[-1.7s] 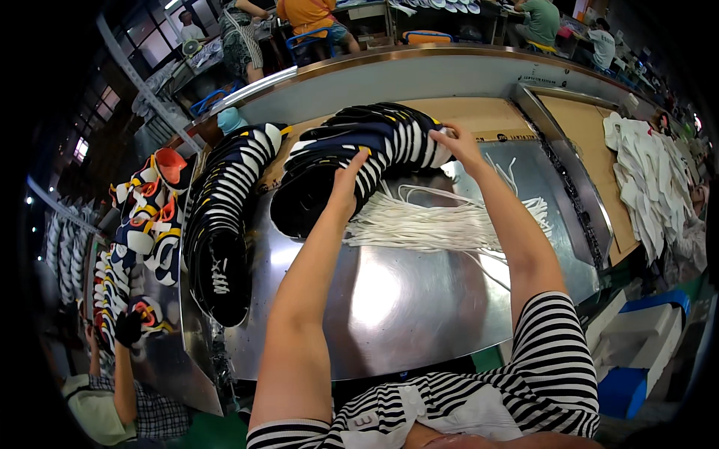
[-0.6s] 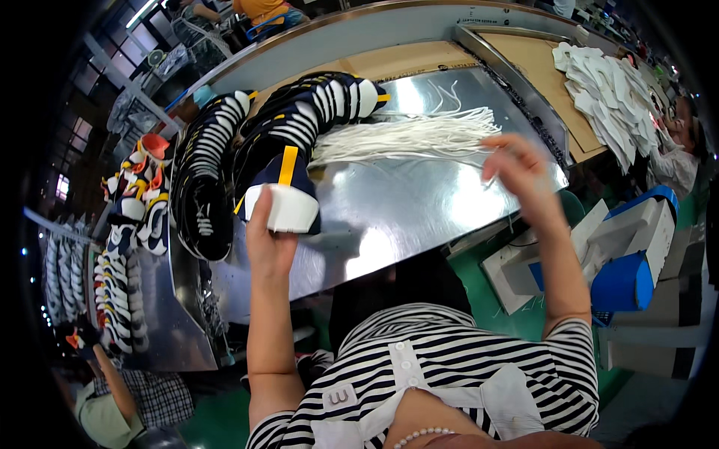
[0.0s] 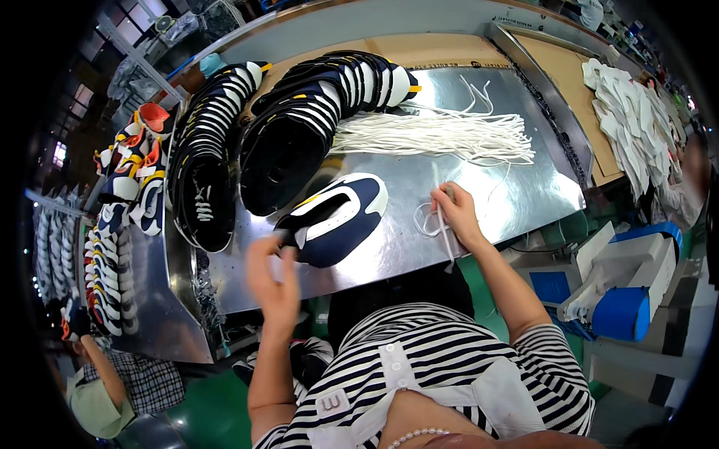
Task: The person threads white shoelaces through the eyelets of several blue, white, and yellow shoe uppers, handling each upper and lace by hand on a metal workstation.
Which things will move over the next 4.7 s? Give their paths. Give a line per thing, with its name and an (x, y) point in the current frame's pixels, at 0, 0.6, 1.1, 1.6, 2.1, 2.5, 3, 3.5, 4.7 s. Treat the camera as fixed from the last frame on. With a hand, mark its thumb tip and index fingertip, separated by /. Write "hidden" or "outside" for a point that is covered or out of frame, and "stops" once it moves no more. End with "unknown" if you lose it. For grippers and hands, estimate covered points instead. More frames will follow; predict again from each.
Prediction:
navy, white and yellow shoe upper: (331, 220) (331, 220) (322, 256) (330, 231) (340, 228) (337, 233) (329, 241) (319, 239) (344, 238)
white shoelace: (436, 222) (393, 251) (358, 275) (353, 241) (361, 238) (361, 241) (362, 254) (350, 256) (395, 246)
small lacing awl: hidden hidden hidden (372, 218) (390, 235) (387, 244) (381, 240) (414, 207) (428, 276)
left hand: (290, 250)/(279, 232) (420, 215)/(424, 192) (329, 274)/(317, 255) (338, 216)/(356, 223) (340, 225)/(357, 222) (348, 233)/(353, 228) (353, 245)/(353, 235) (332, 242)/(341, 241) (358, 253)/(355, 246)

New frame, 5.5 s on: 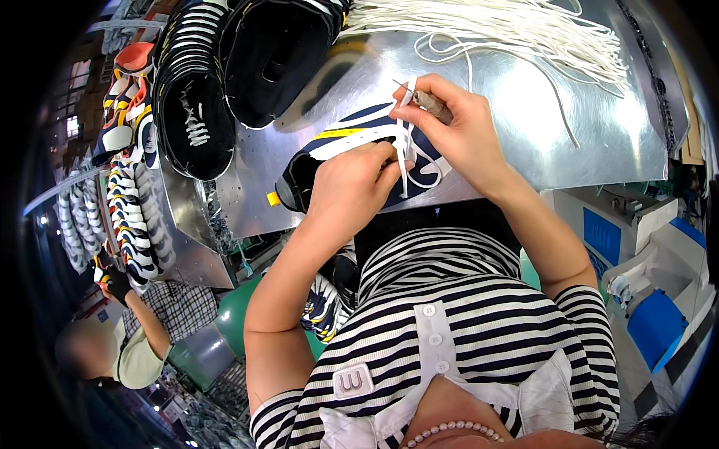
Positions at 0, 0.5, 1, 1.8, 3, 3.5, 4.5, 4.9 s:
navy, white and yellow shoe upper: (365, 152) (365, 152) (372, 151) (349, 157) (373, 150) (385, 150) (371, 152) (373, 146)
white shoelace: (403, 146) (404, 138) (408, 135) (390, 132) (410, 184) (284, 168) (425, 183) (433, 192)
small lacing awl: (430, 104) (433, 89) (446, 178) (460, 172) (465, 116) (487, 122) (424, 129) (429, 136)
left hand: (401, 165)/(391, 161) (406, 165)/(392, 163) (407, 150)/(389, 155) (375, 191)/(383, 176) (384, 151)/(386, 144) (196, 209)/(194, 206) (383, 126)/(392, 140) (393, 134)/(389, 133)
right hand: (398, 110)/(401, 97) (399, 94)/(403, 82) (432, 175)/(437, 172) (462, 171)/(466, 155) (427, 134)/(451, 112) (457, 132)/(473, 110) (400, 139)/(408, 110) (411, 140)/(422, 114)

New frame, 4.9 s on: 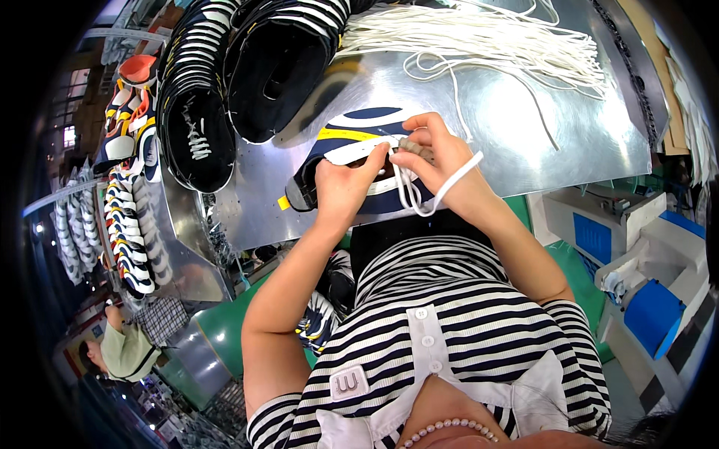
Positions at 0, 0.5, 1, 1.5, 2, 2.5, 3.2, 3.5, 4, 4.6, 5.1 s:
navy, white and yellow shoe upper: (365, 161) (363, 161) (363, 169) (376, 171) (370, 156) (370, 161) (374, 165) (378, 162) (380, 164) (382, 172) (377, 179)
white shoelace: (421, 200) (415, 200) (416, 207) (409, 204) (408, 185) (309, 192) (407, 171) (407, 171) (404, 171) (420, 188) (420, 188)
small lacing awl: (416, 148) hidden hidden hidden hidden hidden hidden (428, 187) (419, 184) (408, 179) (399, 149)
left hand: (383, 148)/(379, 148) (382, 157)/(381, 158) (373, 161)/(381, 171) (383, 163)/(389, 172) (386, 160)/(381, 140) (158, 355)/(153, 327) (388, 186)/(365, 178) (394, 187)/(372, 175) (399, 197)/(379, 174) (399, 211)/(383, 198) (390, 190)/(359, 160)
right hand: (400, 153)/(409, 128) (409, 154)/(416, 151) (399, 168)/(399, 156) (421, 165)/(419, 158) (405, 129)/(406, 123) (407, 125)/(408, 117) (423, 160)/(421, 143) (420, 190)/(424, 181) (412, 187)/(419, 177) (403, 182)/(392, 168) (380, 163)/(380, 156)

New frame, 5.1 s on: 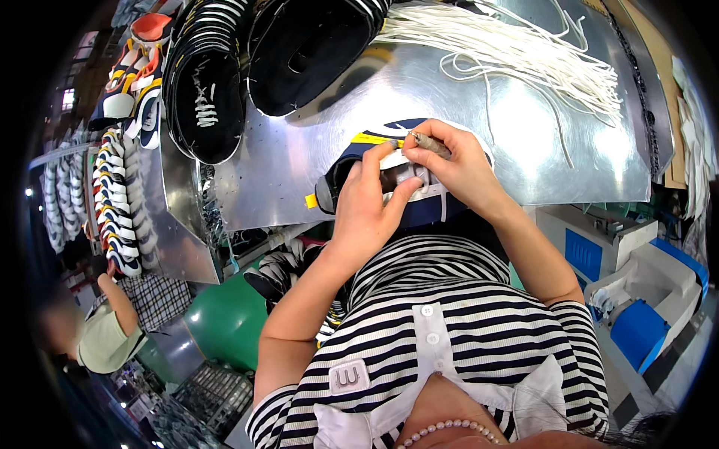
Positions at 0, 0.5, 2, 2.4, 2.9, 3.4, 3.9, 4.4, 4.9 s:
navy, white and yellow shoe upper: (402, 171) (398, 175) (418, 172) (415, 176) (417, 169) (417, 141) (413, 149) stops
white shoelace: (436, 189) (436, 189) (436, 189) (436, 189) (436, 189) (442, 188) (443, 146) (457, 158) (446, 152)
small lacing awl: (430, 144) (449, 167) hidden hidden (498, 188) (466, 259) (476, 149) (488, 190) (458, 178)
left hand: (414, 183)/(386, 148) (406, 174)/(389, 160) (401, 187)/(408, 166) (402, 174)/(393, 153) (414, 216)/(403, 182) (427, 179)/(424, 156) (433, 182)/(426, 160) (439, 172)/(422, 161) (436, 181)/(423, 171)
right hand: (409, 154)/(409, 148) (440, 171)/(438, 159) (415, 181)/(423, 164) (456, 155)/(458, 146) (466, 181)/(471, 172) (447, 261)/(441, 257) (449, 149)/(451, 141) (471, 187)/(477, 173) (452, 179)/(462, 174)

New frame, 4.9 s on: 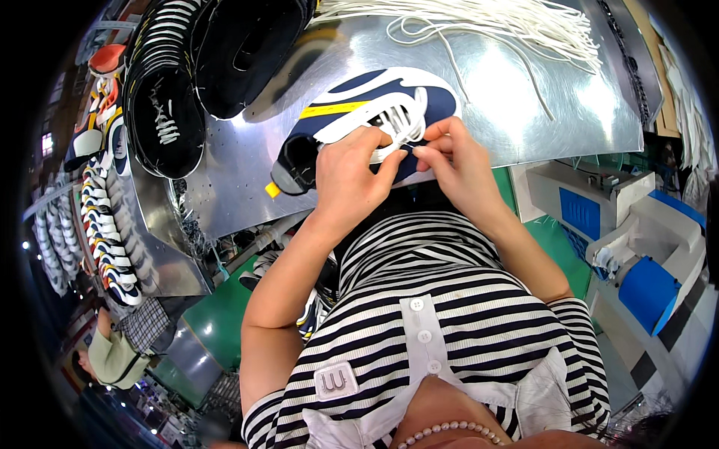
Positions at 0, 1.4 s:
white shoelace: (410, 121) (437, 91)
left hand: (400, 153)/(384, 145) (385, 172)/(383, 152)
right hand: (419, 149)/(429, 142) (485, 11)/outside

